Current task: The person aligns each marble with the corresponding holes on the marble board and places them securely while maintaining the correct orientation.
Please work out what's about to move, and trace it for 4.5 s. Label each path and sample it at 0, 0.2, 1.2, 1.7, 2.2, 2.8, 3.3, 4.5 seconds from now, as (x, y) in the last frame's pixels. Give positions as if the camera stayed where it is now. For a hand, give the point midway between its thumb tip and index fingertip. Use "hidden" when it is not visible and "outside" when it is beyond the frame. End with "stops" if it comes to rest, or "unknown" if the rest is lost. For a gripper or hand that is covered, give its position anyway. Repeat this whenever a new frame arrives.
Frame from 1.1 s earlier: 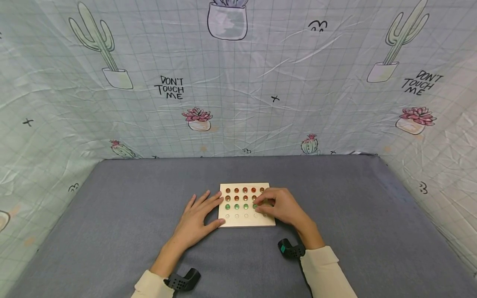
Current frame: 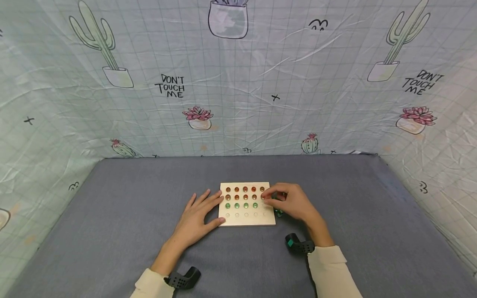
green glass marble: hidden hidden (279, 207) (279, 207) (282, 207) (282, 207) (282, 207) (268, 204)
right hand: (262, 200) (265, 199) (277, 209) (278, 211) (282, 208) (281, 209) (281, 209) (265, 206)

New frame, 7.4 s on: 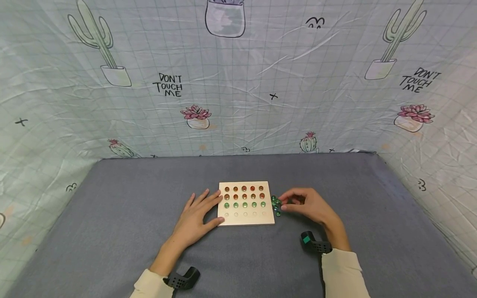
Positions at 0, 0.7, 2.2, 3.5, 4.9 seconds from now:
green glass marble: (278, 214) (278, 214) (278, 214) (239, 209) (226, 215)
right hand: (280, 205) (278, 214) (276, 215) (236, 212) (223, 217)

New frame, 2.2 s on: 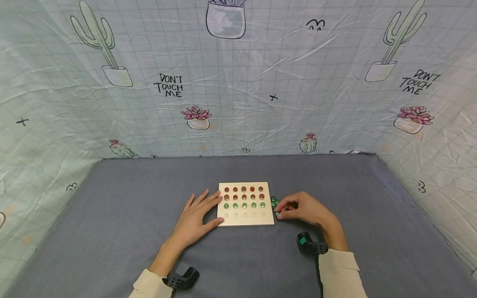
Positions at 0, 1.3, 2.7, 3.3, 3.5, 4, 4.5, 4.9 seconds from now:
green glass marble: (277, 214) (238, 209) (226, 215) stops
right hand: (275, 215) (235, 212) (223, 217) (226, 212) (231, 208) (250, 201) (269, 198) (274, 203)

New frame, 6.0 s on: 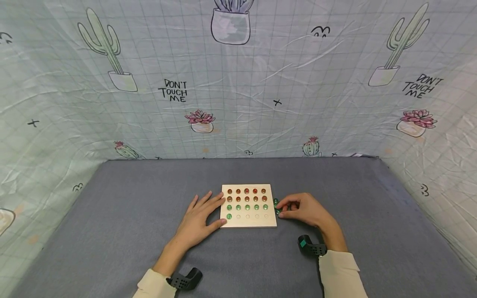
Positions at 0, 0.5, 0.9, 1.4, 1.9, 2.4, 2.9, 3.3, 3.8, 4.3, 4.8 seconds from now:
green glass marble: (278, 212) (278, 213) (279, 212) (276, 209) (269, 208) (259, 209) (246, 217) (241, 219) stops
right hand: (277, 213) (276, 215) (276, 214) (274, 212) (268, 210) (256, 212) (244, 221) (238, 223) (237, 221) stops

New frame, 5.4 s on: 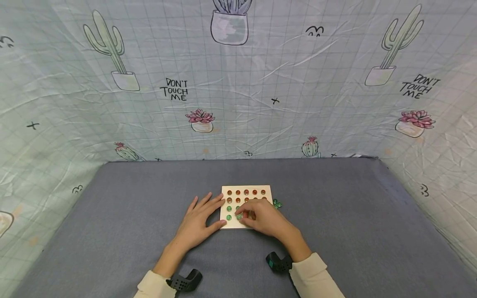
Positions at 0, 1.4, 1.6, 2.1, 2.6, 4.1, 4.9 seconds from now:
right hand: (236, 218) (256, 204) (262, 202) (273, 201) (278, 204) (277, 206) (273, 203)

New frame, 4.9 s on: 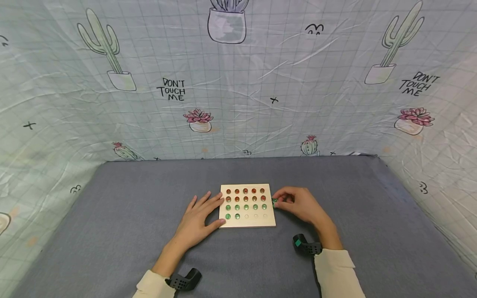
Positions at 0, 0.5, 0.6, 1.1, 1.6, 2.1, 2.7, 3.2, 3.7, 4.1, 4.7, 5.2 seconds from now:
green glass marble: (274, 200) (265, 204) (264, 204) (257, 208) (250, 214) (248, 217) stops
right hand: (273, 203) (263, 205) (262, 206) (255, 210) (247, 217) (245, 219) (245, 219) (246, 218) (259, 209) (270, 203) (274, 206) (273, 208)

